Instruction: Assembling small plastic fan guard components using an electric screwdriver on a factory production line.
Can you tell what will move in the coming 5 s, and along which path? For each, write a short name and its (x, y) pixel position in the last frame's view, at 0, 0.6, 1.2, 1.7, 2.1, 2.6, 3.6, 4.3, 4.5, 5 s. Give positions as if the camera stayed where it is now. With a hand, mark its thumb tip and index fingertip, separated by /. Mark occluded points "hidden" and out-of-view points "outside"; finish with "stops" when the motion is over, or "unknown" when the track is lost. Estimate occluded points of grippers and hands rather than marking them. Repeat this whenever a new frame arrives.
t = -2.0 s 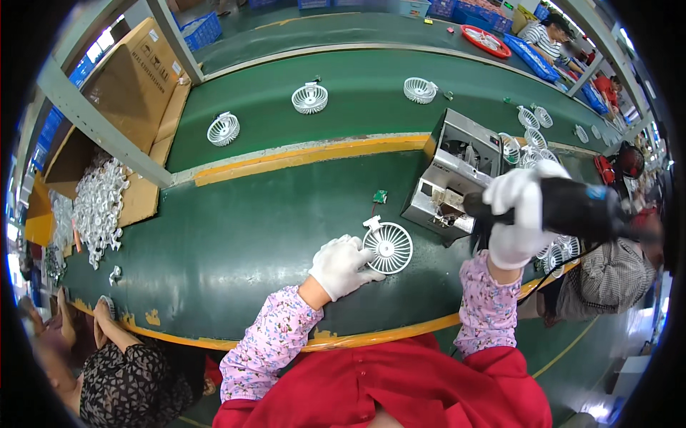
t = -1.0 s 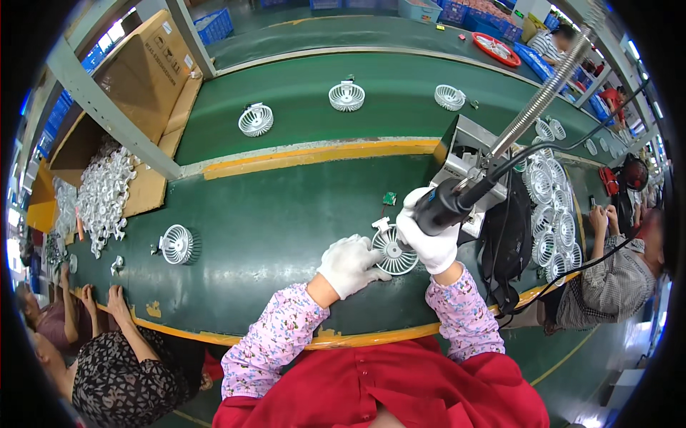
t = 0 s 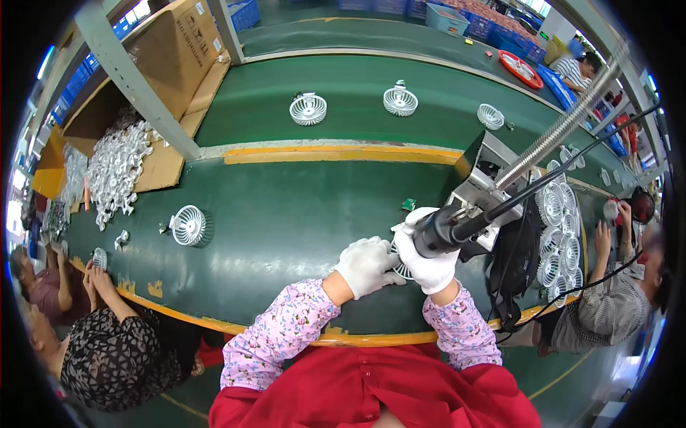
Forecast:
black electric screwdriver: (437, 232) (545, 220) (500, 229) (464, 224) (540, 217) (474, 236) (537, 216) (485, 230) (465, 224) (498, 224)
white round fan guard: (405, 258) (322, 107) stops
white round fan guard: (189, 225) (182, 224) (408, 250) (410, 250) (414, 252) (415, 253) (389, 114) stops
white round fan guard: (100, 259) (100, 259) (100, 259) (100, 259) (100, 259) (100, 259) (207, 206) (404, 250) stops
left hand: (402, 280)/(392, 263) (222, 205)/(190, 210) (391, 274)/(387, 257) (396, 277)/(390, 260) (397, 279)/(393, 262) (399, 280)/(394, 261) (242, 197)/(209, 200) (390, 276)/(382, 259) stops
right hand: (397, 240)/(410, 219) (509, 203)/(522, 188) (458, 222)/(475, 204) (417, 231)/(436, 213) (496, 200)/(515, 189) (423, 236)/(443, 215) (501, 198)/(516, 190) (434, 226)/(456, 208) (419, 225)/(440, 208) (454, 218)/(473, 201)

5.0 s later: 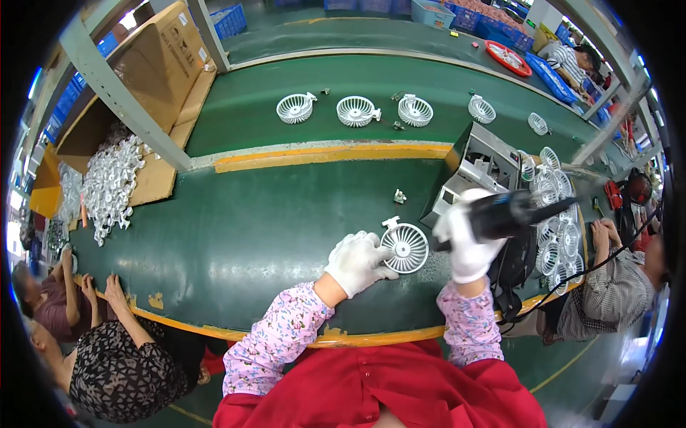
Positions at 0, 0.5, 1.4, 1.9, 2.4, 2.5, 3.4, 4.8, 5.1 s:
black electric screwdriver: (495, 217) (503, 218) (495, 226) (469, 202) (449, 207) (447, 208) (433, 208) stops
white round fan guard: (404, 248) (406, 249) (348, 174) (265, 127) stops
left hand: (391, 277)/(384, 261) (395, 277)/(388, 262) (339, 215)/(320, 194) (367, 238)/(363, 228) (356, 236)/(353, 230) (354, 236)/(351, 229) (348, 238)/(347, 230) stops
right hand: (450, 214)/(469, 195) (453, 216)/(474, 195) (456, 229)/(473, 185) (415, 230)/(418, 215) (400, 236)/(405, 222) (396, 236)/(400, 224) stops

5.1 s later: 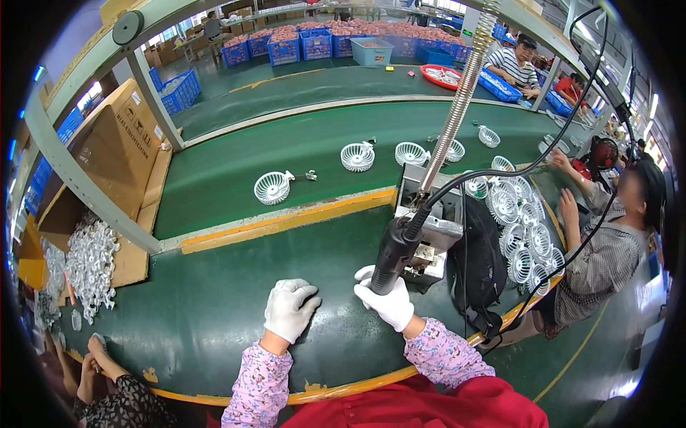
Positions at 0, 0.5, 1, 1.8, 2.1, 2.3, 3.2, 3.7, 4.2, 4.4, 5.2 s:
black electric screwdriver: (394, 253) (394, 253) (395, 253) (395, 254) (395, 254) (395, 253) (405, 250) (441, 213) (462, 224) (443, 244) (420, 239)
white round fan guard: hidden hidden hidden (100, 359) (100, 359) (100, 359) (100, 359) (241, 277) (354, 302) (355, 302) (349, 303)

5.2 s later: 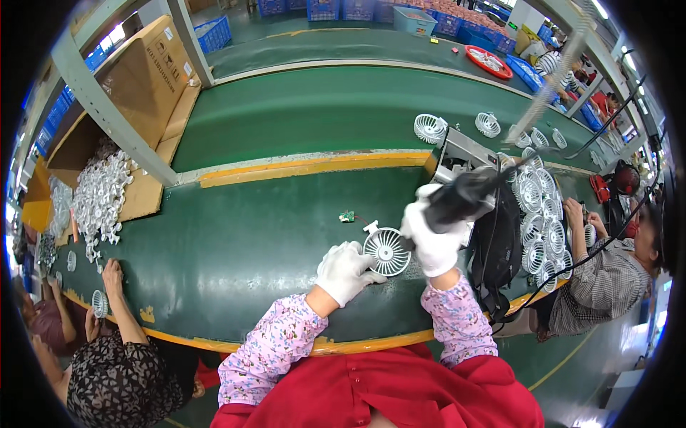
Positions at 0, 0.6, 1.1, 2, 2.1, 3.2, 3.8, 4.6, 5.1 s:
black electric screwdriver: (454, 203) (470, 212) (410, 219) (485, 201) (485, 203) (432, 222) (480, 215) (448, 223) (488, 213)
white round fan guard: (387, 251) (385, 254) (379, 258) (258, 122) stops
white round fan guard: (100, 304) (100, 304) (100, 304) (169, 239) (182, 229) (382, 252) (379, 253) (370, 248) (283, 131)
left hand: (382, 278)/(371, 267) (385, 280)/(373, 269) (386, 278)/(375, 267) (204, 230)/(181, 243) (213, 227)/(195, 236) (378, 280)/(371, 264) (379, 280)/(370, 265) (372, 268)/(362, 254) (295, 216)/(274, 197)
right hand: (409, 210)/(424, 192) (418, 216)/(437, 194) (369, 235)/(379, 213) (490, 204)/(476, 178) (506, 208)/(471, 178) (448, 250)/(401, 213) (515, 242)/(453, 192) (481, 250)/(414, 211) (525, 237)/(470, 190)

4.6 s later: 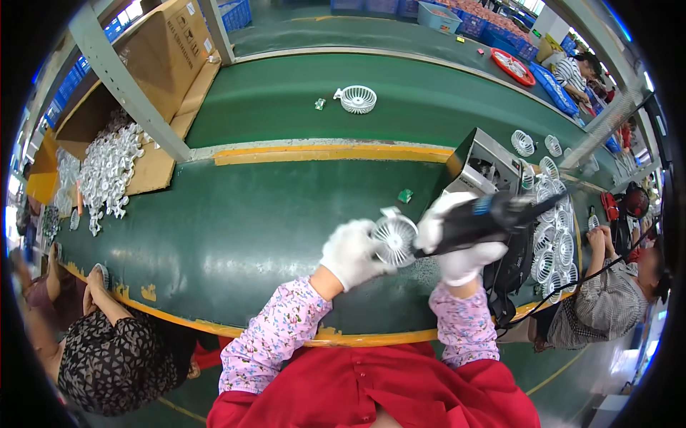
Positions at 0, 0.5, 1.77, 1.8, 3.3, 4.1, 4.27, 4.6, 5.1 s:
black electric screwdriver: (472, 224) (511, 218) (461, 220) (458, 220) (418, 219) (516, 219) (497, 235) (466, 250) (466, 249)
white round fan guard: (393, 241) (359, 117) stops
white round fan guard: (100, 276) (100, 276) (403, 244) (403, 244) (396, 248) (276, 121) stops
left hand: (385, 262)/(377, 247) (312, 202)/(292, 181) (388, 272)/(381, 254) (388, 272)/(381, 254) (392, 273)/(382, 256) (359, 232)/(358, 219) (362, 234)/(361, 222) stops
right hand: (503, 254)/(439, 208) (545, 245)/(494, 193) (482, 250)/(436, 202) (479, 248)/(434, 202) (427, 248)/(390, 213) (544, 252)/(495, 195) (533, 262)/(476, 211) (503, 274)/(450, 226) (502, 270)/(449, 226)

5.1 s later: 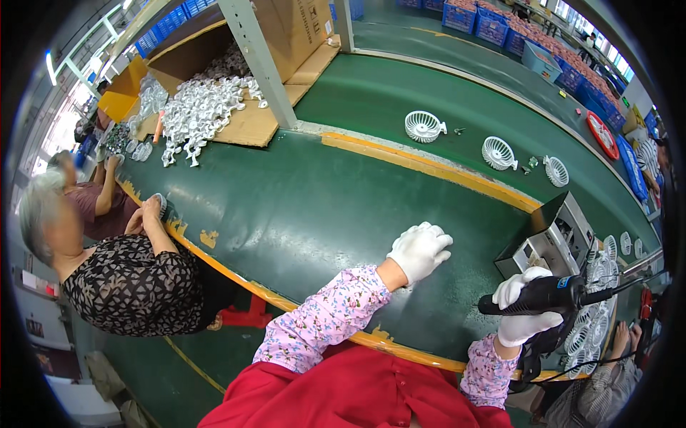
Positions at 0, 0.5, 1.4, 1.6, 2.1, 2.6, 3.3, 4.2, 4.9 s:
black electric screwdriver: (537, 297) (539, 297) (544, 283) (532, 277) (586, 286) (545, 286) (552, 280) (561, 294) (554, 287)
white round fan guard: (158, 205) (158, 205) (489, 284) (488, 284) (491, 283) (490, 286) (483, 260) (439, 117) (439, 117)
white round fan guard: hidden hidden hidden hidden (198, 215) (198, 215) (198, 215) (198, 215) (488, 283)
left hand: (445, 255)/(446, 244) (387, 194)/(373, 172) (450, 304)/(453, 286) (450, 304)/(453, 286) (451, 305)/(454, 285) (453, 308)/(454, 286) (452, 280)/(445, 266) (358, 184)/(326, 162) (450, 302)/(448, 283)
right hand: (560, 325)/(528, 273) (563, 325)/(531, 274) (547, 314)/(524, 258) (534, 308)/(512, 255) (593, 320)/(571, 254) (550, 308)/(527, 258) (562, 306)/(532, 255) (576, 326)/(551, 265) (563, 320)/(535, 261)

